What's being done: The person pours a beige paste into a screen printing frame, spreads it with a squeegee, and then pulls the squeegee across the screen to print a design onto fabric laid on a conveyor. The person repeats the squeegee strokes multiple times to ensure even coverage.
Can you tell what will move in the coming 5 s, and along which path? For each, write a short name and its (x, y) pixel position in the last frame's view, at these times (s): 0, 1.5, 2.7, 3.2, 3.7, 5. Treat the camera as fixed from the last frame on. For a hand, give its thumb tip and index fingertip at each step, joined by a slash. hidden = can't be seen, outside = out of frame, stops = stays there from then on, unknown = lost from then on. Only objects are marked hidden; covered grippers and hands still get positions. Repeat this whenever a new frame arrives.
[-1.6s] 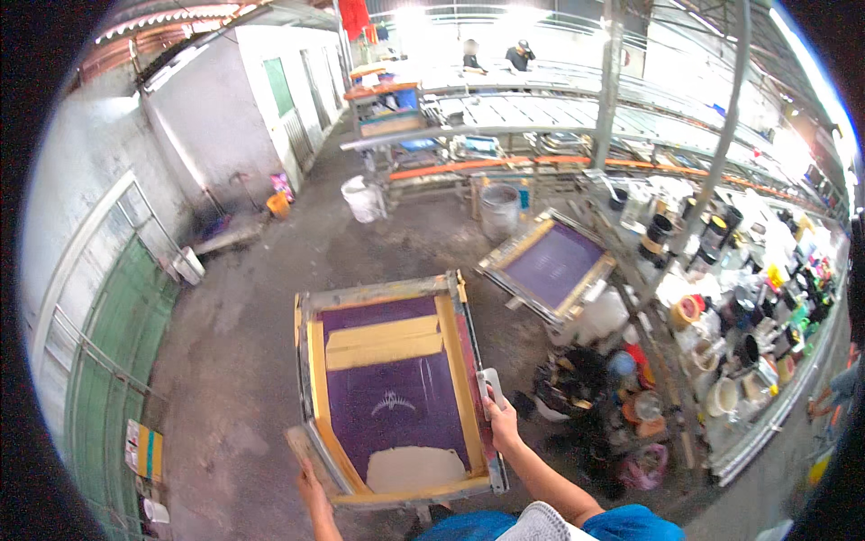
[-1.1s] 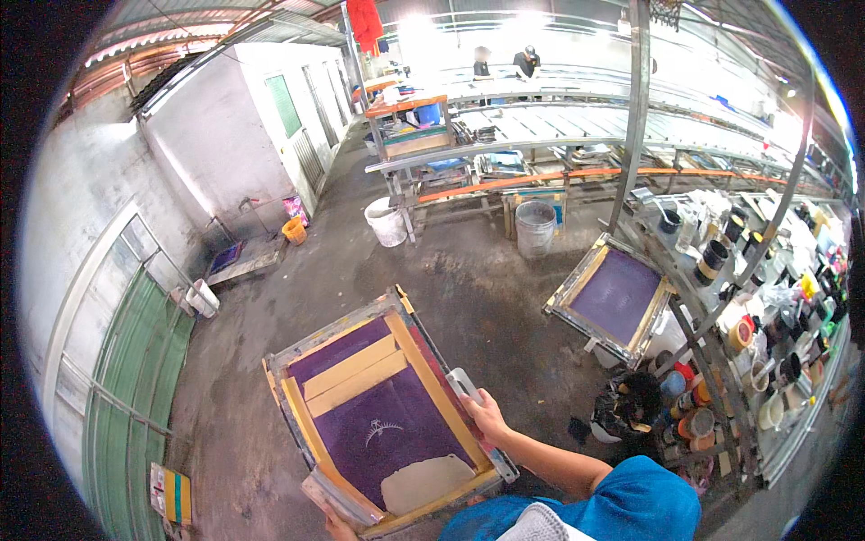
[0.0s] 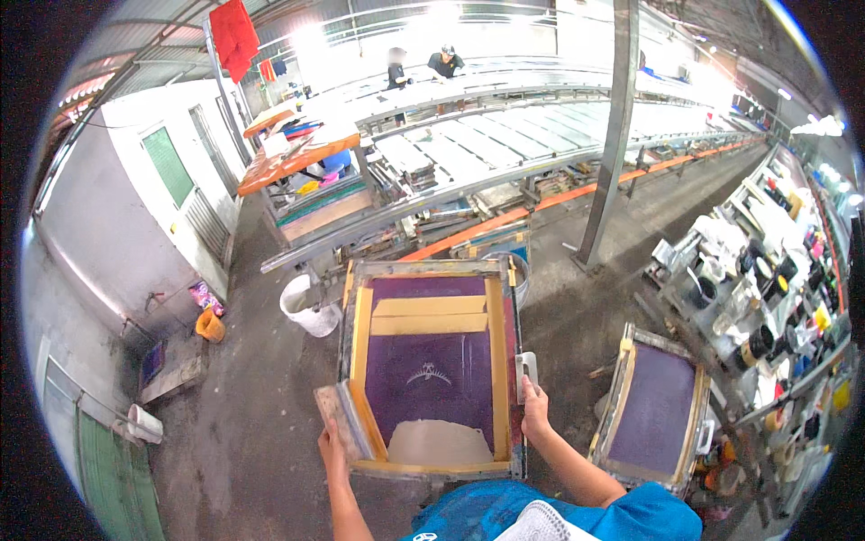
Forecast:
purple screen printing frame with yellow tape: (430, 365) (655, 148) (699, 135) (713, 139) (725, 140) (746, 139)
wooden squeegee with orange blade: (351, 422) (612, 139) (669, 125) (701, 118) (721, 134) (741, 130)
left hand: (330, 418)/(341, 423) (606, 128)/(609, 139) (667, 118)/(666, 125) (698, 112)/(697, 113) (720, 132)/(719, 132) (738, 128)/(738, 126)
right hand: (526, 377)/(518, 378) (701, 188)/(696, 193) (722, 154)/(720, 157) (731, 152)/(729, 153) (741, 152)/(740, 153) (758, 150)/(757, 151)

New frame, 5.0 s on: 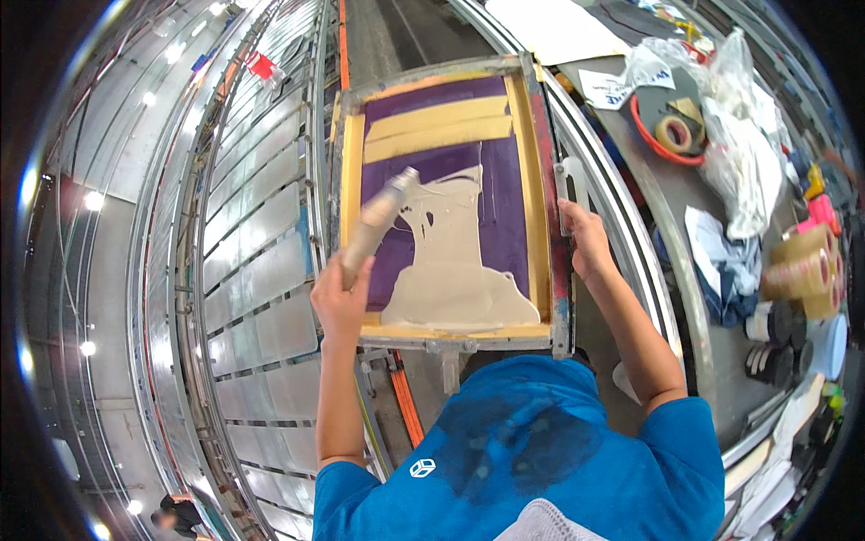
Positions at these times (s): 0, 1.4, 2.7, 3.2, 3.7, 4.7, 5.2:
purple screen printing frame with yellow tape: (443, 206) (376, 39) (360, 1) outside outside outside outside
wooden squeegee with orange blade: (378, 223) (319, 72) (321, 21) outside outside outside outside
left hand: (365, 258)/(349, 244) (307, 71)/(310, 78) (313, 19)/(316, 25) outside outside outside outside
right hand: (561, 197)/(567, 218) (434, 3)/(433, 12) outside outside outside outside outside

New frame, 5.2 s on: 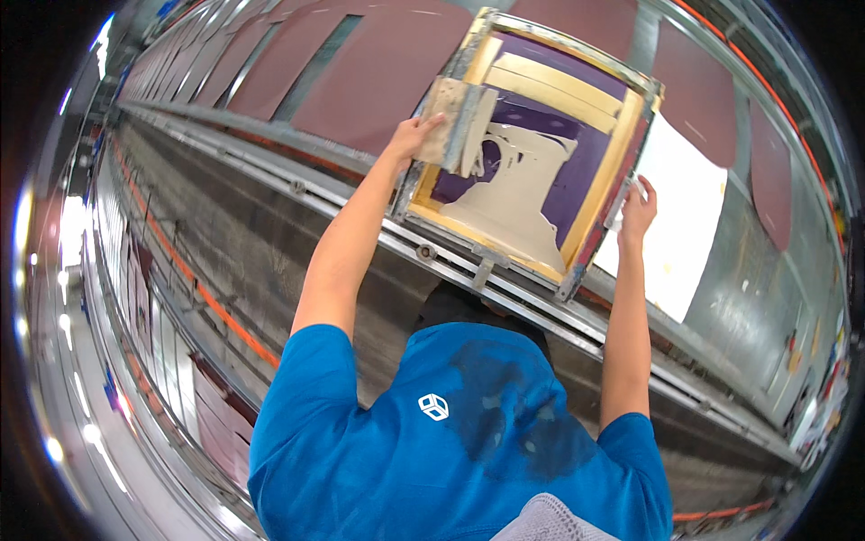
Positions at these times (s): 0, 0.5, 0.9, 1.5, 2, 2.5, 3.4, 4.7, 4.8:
purple screen printing frame with yellow tape: (530, 151) (537, 147) (532, 145) (517, 134) (513, 128) (514, 136) (521, 158) stops
wooden squeegee with orange blade: (457, 126) (482, 147) (532, 192) (440, 182) (515, 165) (458, 196) (531, 133) (538, 125) (539, 122)
left hand: (444, 116)/(443, 124) (469, 157)/(464, 143) (501, 195)/(517, 180) (437, 197)/(430, 179) (496, 178)/(507, 161) (438, 200)/(455, 185) (504, 126)/(521, 120) (504, 127)/(515, 113) (506, 118)/(519, 106)
right hand: (632, 185)/(638, 176) (635, 188)/(640, 186) (625, 179)/(632, 178) (610, 162)/(619, 159) (608, 155)/(611, 152) (616, 172)/(615, 168) (556, 161)/(564, 138) (563, 154)/(572, 141) (564, 146)/(572, 134)

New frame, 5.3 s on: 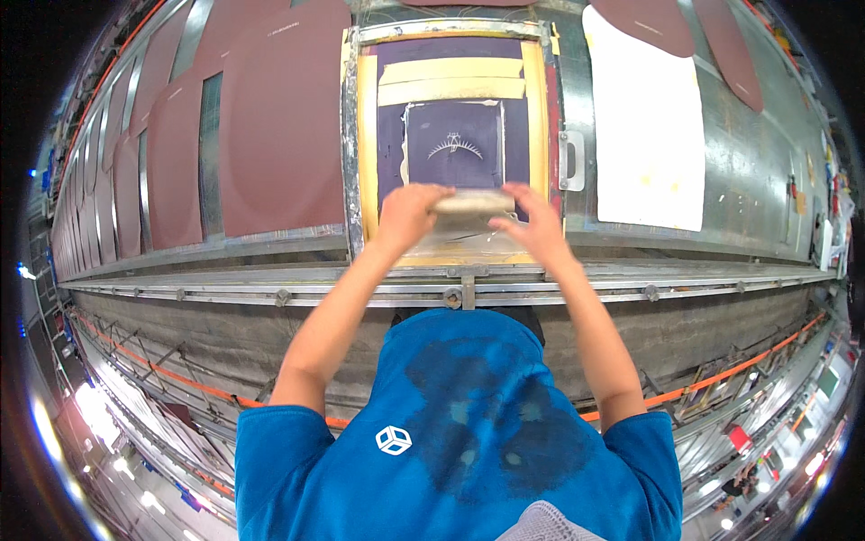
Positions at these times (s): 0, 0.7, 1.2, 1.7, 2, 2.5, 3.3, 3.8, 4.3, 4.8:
purple screen printing frame with yellow tape: (454, 142) (457, 137) (395, 145) (394, 138) (391, 142) (400, 142) (422, 126) (327, 150) (348, 156) (358, 169)
wooden squeegee with orange blade: (464, 206) (447, 151) (346, 151) (388, 104) (395, 93) (400, 193) (430, 216) (334, 219) (347, 164) (374, 164)
left hand: (429, 210)/(447, 188) (416, 169)/(445, 143) (344, 180)/(334, 169) (365, 115)/(378, 96) (375, 101)/(390, 82) (381, 204)/(397, 187) (411, 240)/(428, 207) (311, 243)/(322, 214) (326, 183)/(338, 158) (352, 175)/(369, 161)
right hand: (506, 216)/(510, 188) (576, 113)/(573, 110) (516, 113)/(514, 110) (521, 113)/(518, 110) (521, 113)/(519, 110) (523, 114)/(521, 112) (569, 96)/(565, 94) (430, 108)/(428, 108) (467, 114)/(468, 111) (494, 129)/(492, 128)

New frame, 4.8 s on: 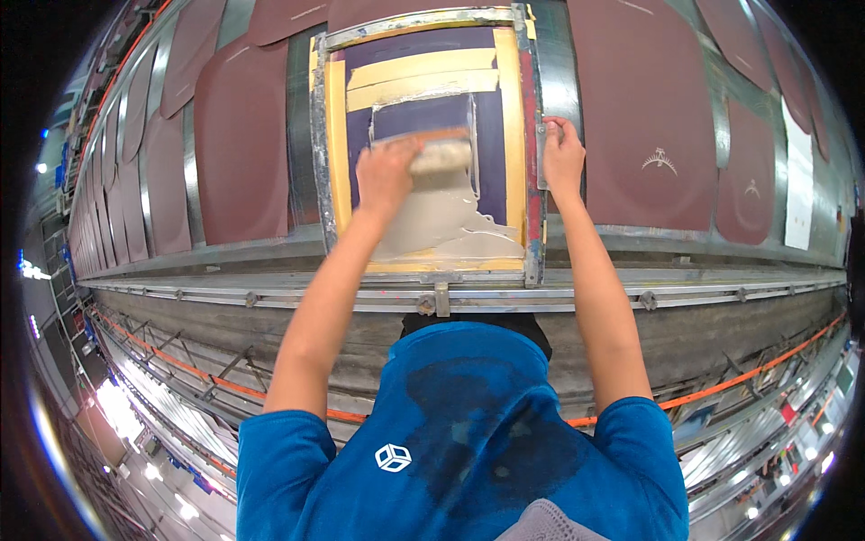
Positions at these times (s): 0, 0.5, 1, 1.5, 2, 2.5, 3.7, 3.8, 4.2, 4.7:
purple screen printing frame with yellow tape: (426, 149) (413, 151) (443, 139) (421, 146) (422, 140) (426, 138) (422, 142) (420, 134) (420, 140) (427, 138)
wooden squeegee with orange blade: (424, 153) (401, 120) (452, 227) (423, 216) (419, 87) (425, 176) (423, 213) (420, 193) (418, 86) (427, 177)
left hand: (400, 163)/(420, 149) (382, 132)/(396, 115) (430, 245)/(448, 215) (404, 233)/(418, 207) (398, 98)/(410, 81) (405, 183)/(423, 165) (403, 230)/(420, 206) (397, 211)/(412, 184) (396, 96)/(410, 83) (404, 188)/(424, 168)
right hand: (552, 124)/(549, 124) (525, 124)/(522, 122) (575, 113)/(569, 111) (543, 115)/(538, 115) (541, 111)/(538, 113) stops

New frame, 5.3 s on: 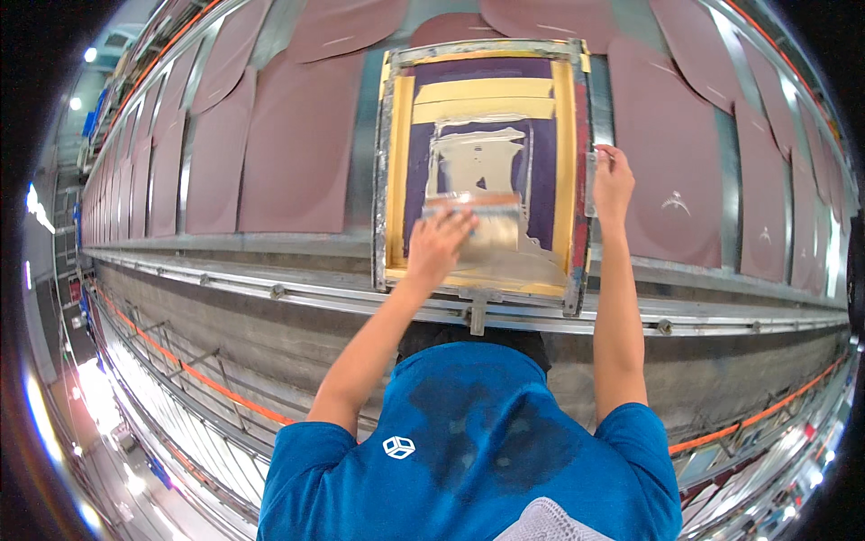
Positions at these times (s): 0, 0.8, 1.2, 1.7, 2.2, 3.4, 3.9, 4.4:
purple screen printing frame with yellow tape: (482, 173) (440, 177) (438, 186) (448, 184) (436, 162) (478, 156) (480, 149) (500, 156)
wooden squeegee with orange blade: (473, 216) (436, 185) (444, 143) (445, 230) (434, 217) (463, 142) (469, 167) (492, 114)
left hand: (452, 243)/(475, 218) (417, 195)/(431, 179) (421, 152)/(438, 139) (424, 228)/(442, 215) (419, 241)/(436, 217) (441, 152)/(447, 140) (444, 177)/(462, 164) (473, 125)/(477, 111)
right hand: (602, 152)/(600, 149) (556, 163)/(551, 161) (553, 171)/(550, 169) (557, 168)/(555, 166) (555, 149)/(552, 148) (557, 144)/(554, 144) (556, 142)/(554, 142) (600, 145)/(596, 143)

